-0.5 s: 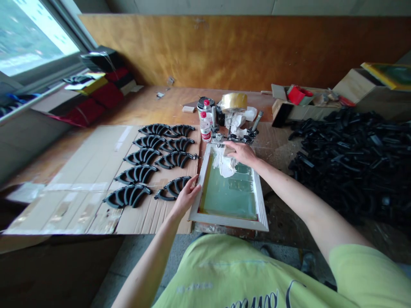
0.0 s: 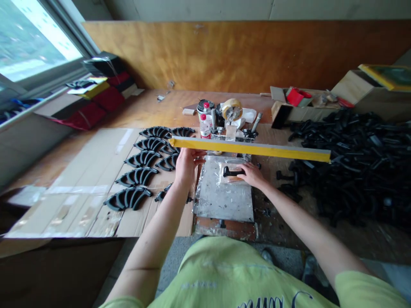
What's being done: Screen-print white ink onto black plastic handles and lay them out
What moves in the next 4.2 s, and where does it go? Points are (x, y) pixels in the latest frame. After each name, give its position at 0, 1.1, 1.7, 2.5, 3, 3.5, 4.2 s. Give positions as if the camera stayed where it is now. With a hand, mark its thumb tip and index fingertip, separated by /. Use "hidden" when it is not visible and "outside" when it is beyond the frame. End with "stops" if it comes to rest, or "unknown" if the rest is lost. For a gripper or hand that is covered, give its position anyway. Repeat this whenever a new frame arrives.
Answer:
screen printing frame: (247, 149) (250, 146) (250, 146) (250, 146) (234, 179) (229, 188) (231, 188)
small wooden squeegee: (231, 133) (231, 133) (231, 133) (231, 133) (231, 133) (229, 162) (229, 145)
black plastic handle: (233, 172) (159, 198) (158, 197) (158, 176) (159, 184) stops
bunch of nested black handles: (164, 193) (164, 193) (161, 190) (171, 175) (172, 179) stops
left hand: (188, 143)/(199, 143) (164, 198)/(167, 204) (167, 200)/(166, 200) (171, 176)/(169, 174) (190, 163)/(201, 163) (204, 186)/(200, 179) (200, 181)/(199, 174)
right hand: (242, 171)/(241, 166) (233, 176)/(228, 174) (188, 192)/(187, 191) (212, 180)/(210, 171) (262, 163)/(258, 161) (232, 163)/(230, 164) (232, 151)/(228, 138)

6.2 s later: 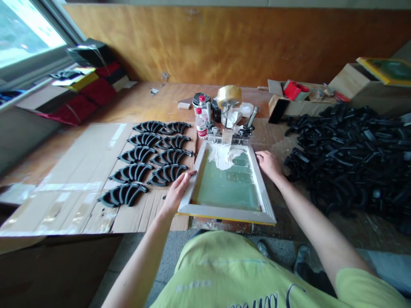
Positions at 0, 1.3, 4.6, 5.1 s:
screen printing frame: (227, 181) (229, 175) (244, 147) (225, 182)
left hand: (189, 174)/(195, 171) (181, 164)/(192, 163) (178, 128)/(187, 131) (197, 184)/(194, 175)
right hand: (251, 154)/(249, 150) (247, 134)/(248, 127) (222, 179)/(218, 170) (234, 145)/(234, 133)

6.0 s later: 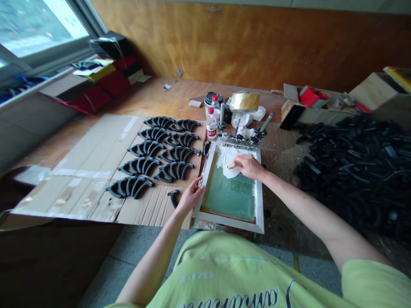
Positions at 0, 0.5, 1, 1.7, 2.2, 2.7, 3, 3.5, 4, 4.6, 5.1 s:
screen printing frame: (231, 187) (257, 145) (256, 147) (256, 147) (253, 162) (232, 186) (231, 185) (232, 188) (257, 147) (262, 145) (262, 145)
small wooden squeegee: (232, 165) (241, 130) (241, 130) (241, 130) (241, 130) (235, 152) (237, 173) (238, 155) (245, 137) stops
black plastic handle: hidden (237, 171) (180, 192) (170, 199) stops
black plastic handle: hidden hidden (300, 199) (240, 171) hidden hidden hidden hidden (238, 171) (157, 205) (162, 203)
black plastic handle: hidden hidden hidden hidden hidden hidden hidden hidden hidden (293, 184) (238, 169)
left hand: (205, 186)/(202, 178) (195, 138)/(204, 138) (192, 191)/(197, 201) (187, 149)/(191, 154) (195, 143)/(205, 145) (205, 186)/(201, 177) (204, 186)/(202, 178) (204, 184)/(201, 176) (193, 138)/(206, 139) (161, 201)/(171, 211) (177, 169)/(179, 176)
right hand: (233, 167)/(230, 163) (255, 162)/(256, 157) (255, 190)/(255, 186) (240, 174)/(239, 170) unknown

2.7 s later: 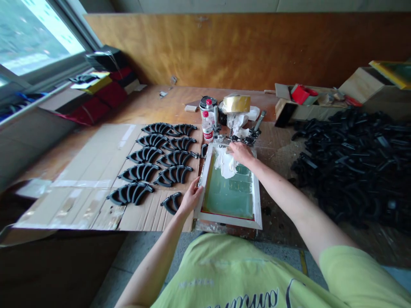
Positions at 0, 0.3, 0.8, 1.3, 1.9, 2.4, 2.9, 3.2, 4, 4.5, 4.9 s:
screen printing frame: (230, 185) (229, 184) (230, 186) (248, 145) (255, 142) (255, 142) (235, 183) (230, 184) (230, 186) (250, 141) (236, 145)
small wooden squeegee: (230, 151) (231, 170) (230, 153) (232, 134) (232, 134) (232, 134) (232, 134) (229, 148) (230, 158) (234, 133) (234, 133)
black plastic handle: hidden hidden hidden (236, 171) (158, 209) (163, 207) stops
black plastic handle: hidden hidden hidden hidden (291, 180) (236, 169) hidden hidden hidden (235, 171) (203, 196)
left hand: (203, 187)/(200, 179) (203, 187)/(200, 180) (202, 185)/(199, 177) (187, 140)/(201, 140) (162, 205)/(172, 214) (175, 171)/(178, 178) (193, 170)/(201, 170) (203, 188)/(198, 179) (203, 186)/(198, 179) (184, 137)/(200, 138) (202, 194)/(208, 199)
right hand: (230, 153)/(228, 149) (235, 171)/(235, 174) (229, 159)/(225, 150) (245, 170)/(243, 165) (284, 185)/(284, 186) (241, 173)/(237, 170) (260, 158)/(257, 155) (232, 152)/(230, 143) (230, 162)/(226, 156) (251, 162)/(251, 158) (233, 190)/(231, 185)

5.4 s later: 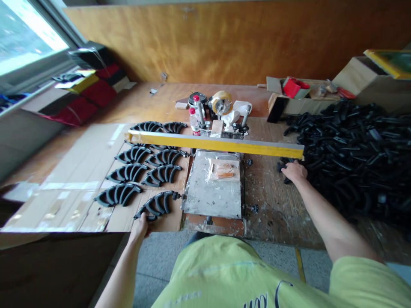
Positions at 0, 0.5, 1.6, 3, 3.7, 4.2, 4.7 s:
screen printing frame: (215, 145) (215, 145) (212, 178) (208, 185) (213, 145) stops
black plastic handle: (284, 167) (270, 169) hidden hidden (189, 192) (136, 220) (136, 213)
black plastic handle: hidden hidden hidden hidden hidden (256, 166) (220, 170)
right hand: (282, 170)/(285, 168) (272, 172)/(270, 167) unknown

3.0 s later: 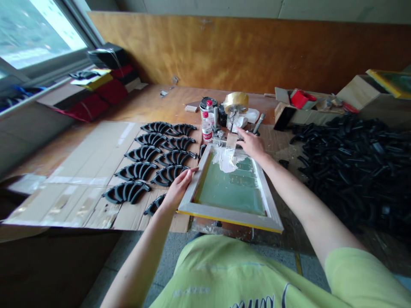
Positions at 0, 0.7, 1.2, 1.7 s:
screen printing frame: (231, 186) (250, 148) stops
black plastic handle: hidden (202, 192) (145, 218) (146, 211)
black plastic handle: hidden hidden (263, 171) (231, 172)
left hand: (193, 172)/(198, 169) (199, 190)/(207, 197) (149, 215)/(158, 226) (154, 211)/(157, 216)
right hand: (240, 143)/(240, 131) (237, 181)/(231, 179) (267, 175)/(264, 173) (233, 176)/(234, 174)

